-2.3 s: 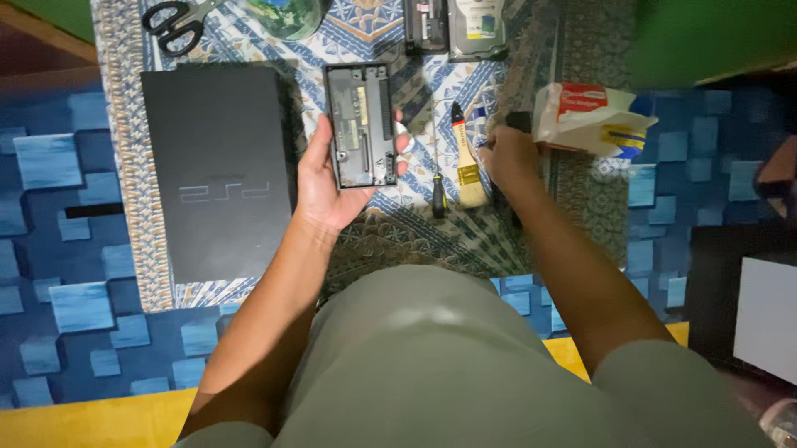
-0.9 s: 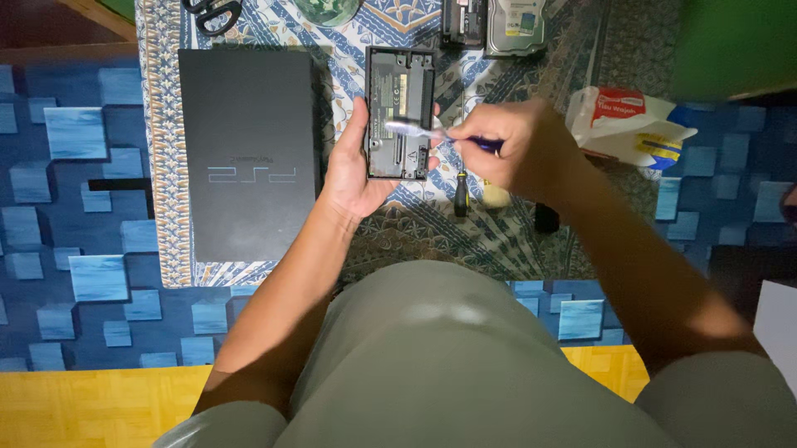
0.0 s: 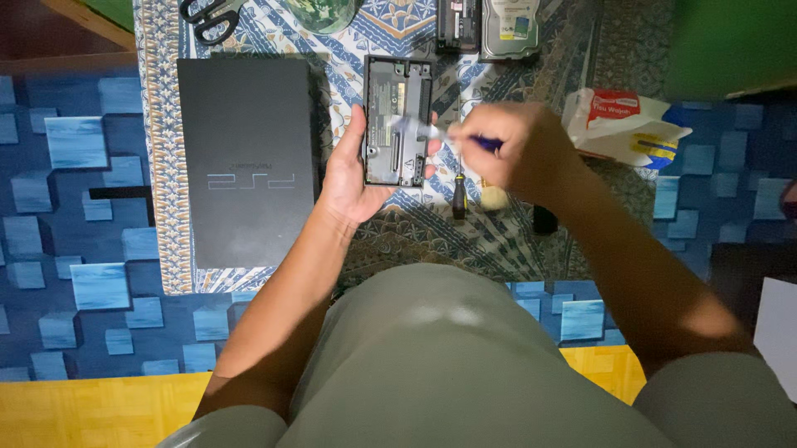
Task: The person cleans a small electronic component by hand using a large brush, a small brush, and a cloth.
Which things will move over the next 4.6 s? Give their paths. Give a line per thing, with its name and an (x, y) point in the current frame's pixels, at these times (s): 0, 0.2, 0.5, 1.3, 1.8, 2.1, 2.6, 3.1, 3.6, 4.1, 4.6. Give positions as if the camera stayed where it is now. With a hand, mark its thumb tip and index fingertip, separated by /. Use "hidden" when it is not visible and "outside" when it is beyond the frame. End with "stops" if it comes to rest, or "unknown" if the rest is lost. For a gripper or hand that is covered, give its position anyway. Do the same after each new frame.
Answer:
black PS2 network adapter: (397, 121) (398, 121) (394, 118) (401, 125) (391, 116) (389, 112) (370, 100) (352, 102) (394, 143) (366, 154) (388, 169)
blue toothbrush: (453, 136) (481, 99) (470, 139) (484, 105) (479, 135) (466, 182) (486, 129) (502, 106) (542, 56) (519, 129) (496, 131)
white cleaning cloth: (434, 132) (435, 132) hidden hidden hidden (431, 125) (423, 123) (414, 121) (414, 143) (413, 158) (423, 171)
left hand: (354, 102)/(417, 101) (352, 102)/(414, 97) (347, 98)/(413, 94) (356, 106)/(418, 102) (344, 98)/(409, 99) (343, 94)/(407, 89) (323, 83)/(394, 78) (304, 85)/(374, 73) (352, 122)/(411, 125) (332, 138)/(382, 134) (356, 151)/(403, 154)
right hand: (460, 145)/(460, 143) (495, 108)/(497, 104) (482, 148)/(481, 143) (496, 117)/(494, 108) (493, 145)/(493, 136) (474, 194)/(468, 180) (490, 141)/(488, 131) (491, 118)/(497, 110) (530, 73)/(528, 67) (506, 143)/(514, 138) (416, 190)/(411, 177)

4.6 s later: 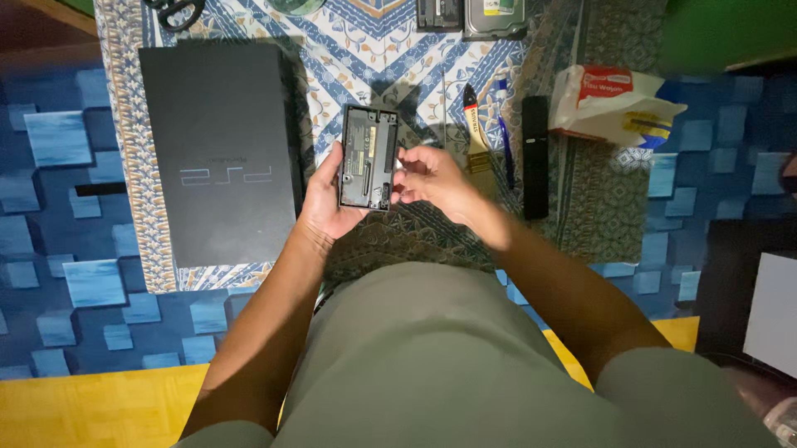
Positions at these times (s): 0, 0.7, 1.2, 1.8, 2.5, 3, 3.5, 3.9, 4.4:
black PS2 network adapter: (369, 158) (380, 176) (375, 146) (371, 141) stops
black and yellow screwdriver: (446, 131) (446, 131) (446, 131) (446, 131) (411, 154) (440, 140) (466, 86) (418, 60) (409, 94)
white cleaning cloth: (400, 164) (478, 101) (465, 101) stops
left hand: (334, 138)/(384, 139) (355, 168)/(382, 169) (337, 143)/(348, 147) (365, 179)/(328, 124) (367, 181)/(339, 161) (392, 198)/(387, 194) (340, 100)/(335, 93) (352, 100)/(355, 96) (352, 126)/(359, 120)
right hand: (401, 176)/(396, 162) (458, 129)/(462, 120) (403, 134)/(410, 125) (401, 132)/(409, 134) (435, 166)/(450, 159) (478, 166)/(472, 146) (506, 120)/(515, 110) (474, 112)/(484, 100) (502, 106)/(513, 95)

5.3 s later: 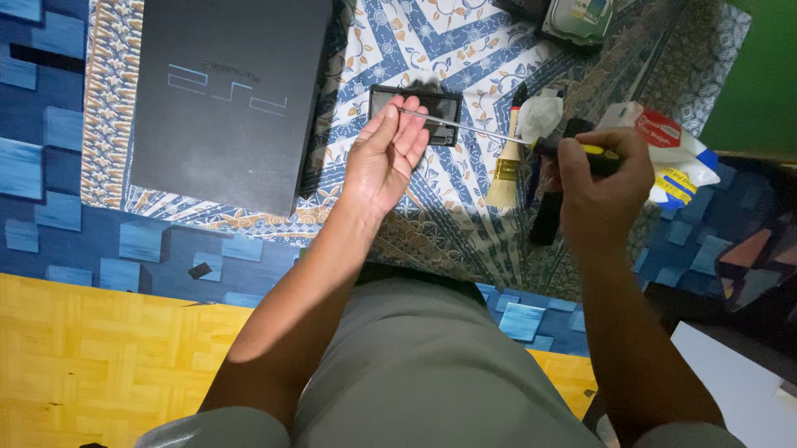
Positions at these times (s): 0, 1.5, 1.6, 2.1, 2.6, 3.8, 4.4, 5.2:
black and yellow screwdriver: (555, 149) (552, 111) (540, 103) (518, 90) (511, 90) (445, 81) (433, 68) (438, 66)
left hand: (390, 111)/(400, 102) (409, 158)/(385, 133) (412, 160)/(378, 116) (411, 152)/(377, 107) stops
right hand: (567, 144)/(583, 145) (561, 109)/(592, 93) (546, 100)/(573, 84) (517, 89)/(542, 74) (504, 86)/(533, 69) (439, 89)/(454, 63) (409, 76)/(448, 54) (455, 65)/(468, 47)

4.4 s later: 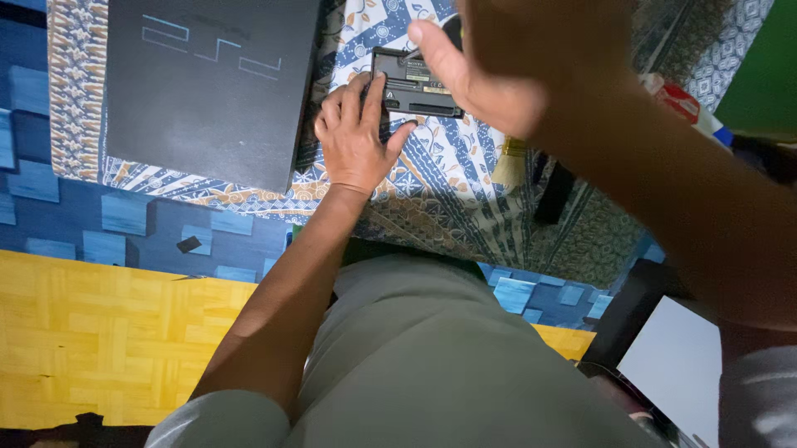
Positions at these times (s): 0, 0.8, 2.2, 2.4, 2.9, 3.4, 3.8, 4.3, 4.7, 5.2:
black and yellow screwdriver: (452, 32) (456, 31) (459, 32) (460, 30) (468, 32) (482, 26) (487, 21) (486, 28) (483, 35) (476, 20)
right hand: (428, 41)/(473, 16) (477, 30)/(494, 9) (479, 32)/(489, 12) (473, 29)/(494, 10) (483, 20)/outside (476, 31)/(518, 9) (489, 37)/(528, 11) (475, 39)/(522, 27) (471, 45)/(516, 7) (461, 32)/(516, 12)

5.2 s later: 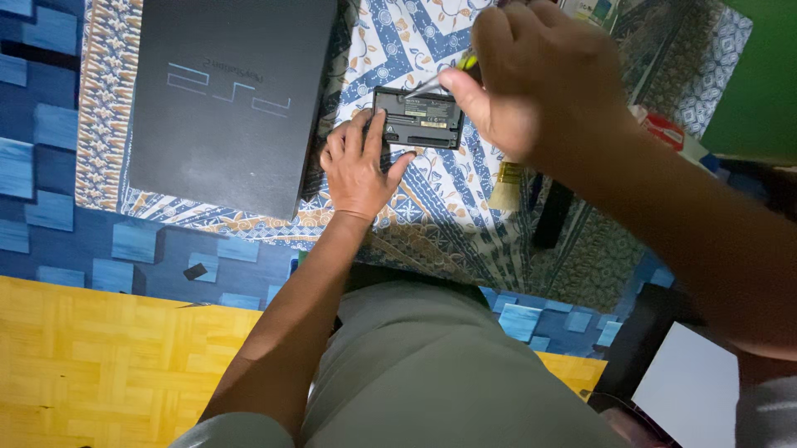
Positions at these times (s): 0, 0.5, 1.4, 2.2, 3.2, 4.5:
black and yellow screwdriver: (464, 63) (460, 70) (581, 104) (607, 162) (591, 180) (573, 175)
left hand: (411, 158)/(379, 113) (408, 152)/(379, 113) (400, 151)/(371, 111) (426, 175)/(421, 162) (427, 172)/(431, 159) (432, 182)/(436, 173)
right hand: (452, 73)/(499, 57) (445, 86)/(496, 62) (579, 95)/(604, 88) (605, 158)/(630, 154) (609, 176)/(630, 173) (579, 178)/(602, 158)

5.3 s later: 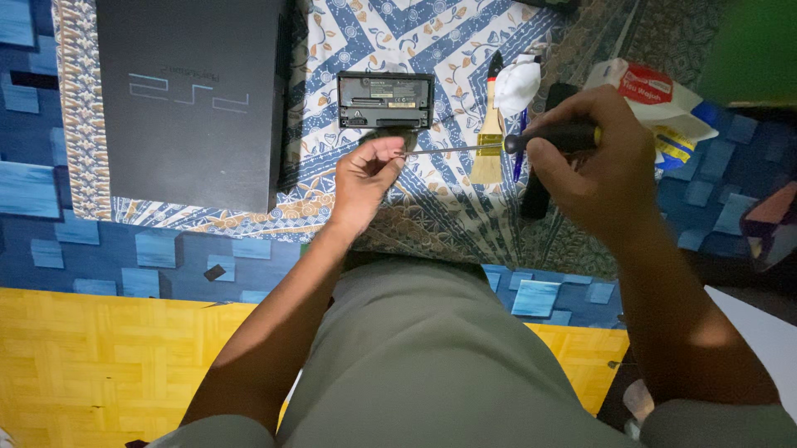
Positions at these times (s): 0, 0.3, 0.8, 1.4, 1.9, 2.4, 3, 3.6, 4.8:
black and yellow screwdriver: (527, 142) (547, 124) (540, 90) (530, 83) (527, 82) (485, 98) (466, 78) (472, 70) (484, 75)
left hand: (400, 161)/(403, 145) (398, 160)/(393, 134) (403, 162)/(399, 123) (405, 160)/(400, 121) (406, 160)/(400, 120) (404, 158)/(400, 120) (376, 138)/(362, 103) stops
right hand: (536, 144)/(554, 125) (559, 123)/(579, 112) (548, 93)/(573, 76) (535, 87)/(558, 71) (534, 84)/(555, 67) (474, 110)/(502, 90) (469, 67)/(501, 43) (481, 51)/(509, 43) (496, 59)/(526, 49)

